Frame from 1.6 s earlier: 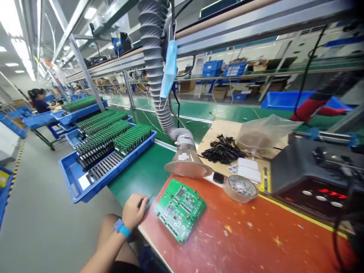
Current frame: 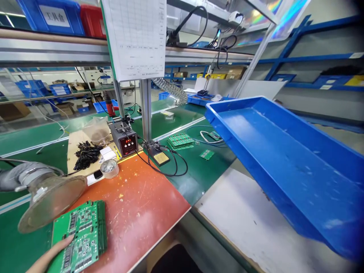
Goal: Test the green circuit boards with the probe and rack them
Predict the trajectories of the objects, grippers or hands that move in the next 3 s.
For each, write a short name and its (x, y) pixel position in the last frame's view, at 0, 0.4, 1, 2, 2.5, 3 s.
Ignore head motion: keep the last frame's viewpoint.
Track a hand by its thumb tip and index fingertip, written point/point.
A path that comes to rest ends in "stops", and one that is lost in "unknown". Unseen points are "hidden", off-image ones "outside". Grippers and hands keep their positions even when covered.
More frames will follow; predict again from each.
stack of green circuit boards: hidden hidden (92, 248) (105, 244) (91, 224) hidden

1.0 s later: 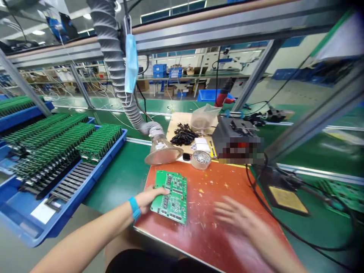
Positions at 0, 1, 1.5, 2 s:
stack of green circuit boards: (170, 196) (178, 203) (175, 180) hidden
blue tray with racks of circuit boards: (63, 171) (63, 171) (63, 171) (76, 169)
right hand: (219, 203)/(213, 193) (170, 198)/(168, 192) unknown

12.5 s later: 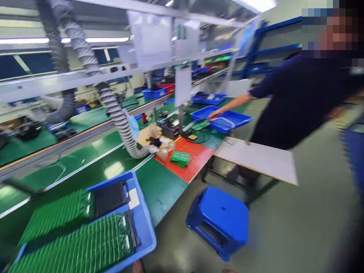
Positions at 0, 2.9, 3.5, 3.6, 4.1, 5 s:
stack of green circuit boards: (180, 159) (140, 160) (98, 206) (96, 206) (96, 208) (103, 202)
blue tray with racks of circuit boards: hidden (105, 198) (97, 221) stops

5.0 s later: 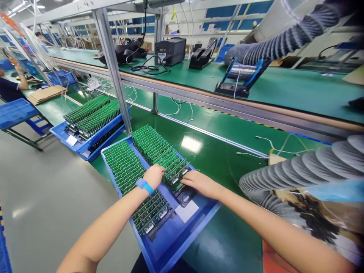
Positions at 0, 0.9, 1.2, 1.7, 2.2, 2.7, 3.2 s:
stack of green circuit boards: (176, 175) (180, 177) (183, 180) (180, 179) (180, 177) (181, 178) (183, 186)
left hand: (164, 173)/(163, 171) (167, 174)/(168, 174) (174, 180)/(174, 179) (175, 183)/(173, 183) (177, 185)/(172, 186) (176, 184)/(172, 183) (166, 184)/(167, 186)
right hand: (188, 183)/(180, 184) (194, 186)/(185, 185) (196, 189)/(189, 193) (190, 189)/(183, 183) (192, 196)/(188, 190) (192, 195)/(187, 189) (190, 196)/(185, 181)

